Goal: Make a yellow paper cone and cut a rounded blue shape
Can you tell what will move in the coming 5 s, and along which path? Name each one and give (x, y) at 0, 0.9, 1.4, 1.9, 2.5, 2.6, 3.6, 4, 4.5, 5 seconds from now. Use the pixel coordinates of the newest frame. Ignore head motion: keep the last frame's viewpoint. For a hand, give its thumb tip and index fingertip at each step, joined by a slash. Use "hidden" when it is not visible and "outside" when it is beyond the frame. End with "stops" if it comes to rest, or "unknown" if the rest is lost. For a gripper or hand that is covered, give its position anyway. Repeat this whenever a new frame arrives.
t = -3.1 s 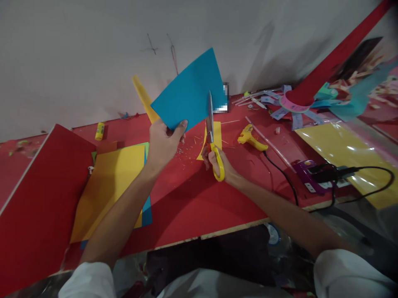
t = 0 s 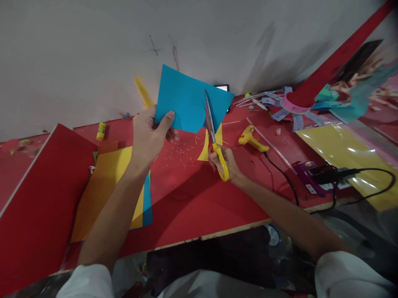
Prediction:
blue paper sheet: (185, 101) (181, 100) (181, 103) (184, 108) (183, 113) (181, 113) (179, 117) (177, 120) (173, 122) (163, 110)
left hand: (177, 111)/(173, 124) (173, 109)/(165, 120) (171, 109)/(165, 117) (175, 111)/(166, 118) (174, 110)/(165, 115) (173, 109)/(164, 113) (168, 105)/(155, 119) (166, 105)/(157, 117) (164, 106)/(158, 115) (154, 104)/(142, 107)

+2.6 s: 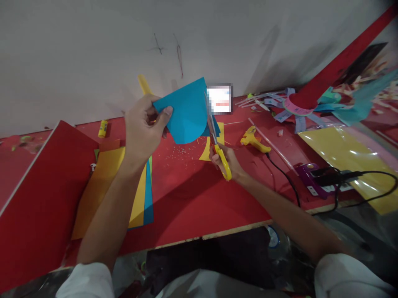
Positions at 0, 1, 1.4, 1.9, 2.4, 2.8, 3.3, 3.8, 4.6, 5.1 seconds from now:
blue paper sheet: (185, 112) (183, 116) (181, 119) (176, 121) (167, 109) (170, 95) (178, 103) (185, 108) (186, 110) (182, 105)
left hand: (178, 108)/(168, 111) (173, 103)/(159, 117) (171, 103)/(161, 116) (168, 105)/(162, 113) (159, 102)/(146, 105) (173, 109)/(162, 98) (188, 116)/(181, 107) (199, 123)/(186, 110) (199, 124)/(186, 112) (194, 120)/(186, 115)
right hand: (207, 154)/(214, 156) (211, 156)/(210, 156) (211, 156)/(215, 157) (206, 156)/(214, 158) (207, 154)/(214, 159) (216, 152)/(210, 158) (207, 156)/(206, 158) (214, 153)/(210, 157) (212, 152)/(213, 157) (212, 153)/(214, 156)

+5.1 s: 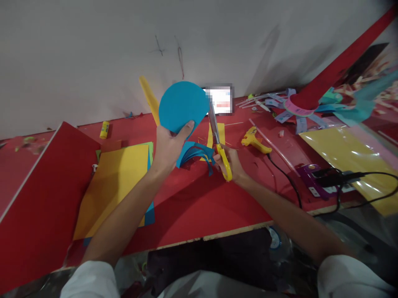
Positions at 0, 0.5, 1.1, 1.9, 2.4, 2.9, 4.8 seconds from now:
left hand: (195, 121)/(187, 116) (191, 120)/(183, 128) (188, 115)/(179, 126) (188, 114)/(177, 124) (190, 117)/(178, 125) (190, 116)/(181, 122) (179, 107)/(167, 114)

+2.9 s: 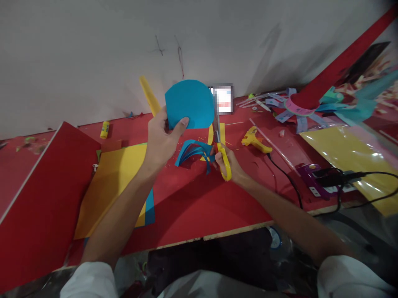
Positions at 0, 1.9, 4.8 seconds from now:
blue paper sheet: (190, 105) (182, 102) (176, 101)
left hand: (190, 116)/(181, 121) (179, 107)/(167, 114) (174, 109)/(163, 108)
right hand: (214, 151)/(213, 156) (208, 155)/(218, 157) (221, 145)/(213, 151)

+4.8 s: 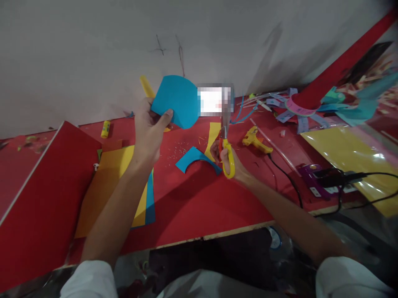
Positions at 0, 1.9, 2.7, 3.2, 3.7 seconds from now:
blue paper sheet: (177, 101) (180, 105) (184, 109) (181, 106) (183, 109)
yellow-handled scissors: (226, 142) (218, 145) (218, 145) (218, 144) hidden
left hand: (175, 108)/(164, 107) (191, 119)/(183, 112) (196, 121)/(188, 121) (191, 119)/(186, 121) (195, 121)/(191, 126)
right hand: (222, 145)/(214, 150) (214, 152)/(215, 156) unknown

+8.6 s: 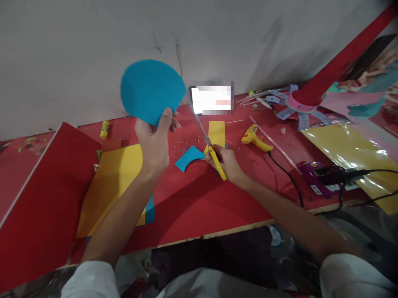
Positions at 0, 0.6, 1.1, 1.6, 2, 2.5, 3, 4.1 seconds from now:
blue paper sheet: (152, 91) (164, 95) (203, 136) (203, 136) (204, 134) (204, 134) (204, 134) (208, 140)
yellow-handled scissors: (210, 149) (188, 170) stops
left hand: (173, 106)/(170, 116) (178, 111)/(173, 116) (198, 140)/(194, 134) (193, 131)/(186, 126) (195, 132)/(185, 126) (196, 132)/(187, 127) (194, 133)/(187, 127) (199, 140)/(199, 129)
right hand: (201, 155)/(210, 159) (199, 162)/(198, 158) (210, 144)/(216, 152) (210, 142)/(217, 151) (211, 142)/(218, 151) (211, 142)/(218, 150) (211, 142)/(218, 150) (211, 143)/(214, 147)

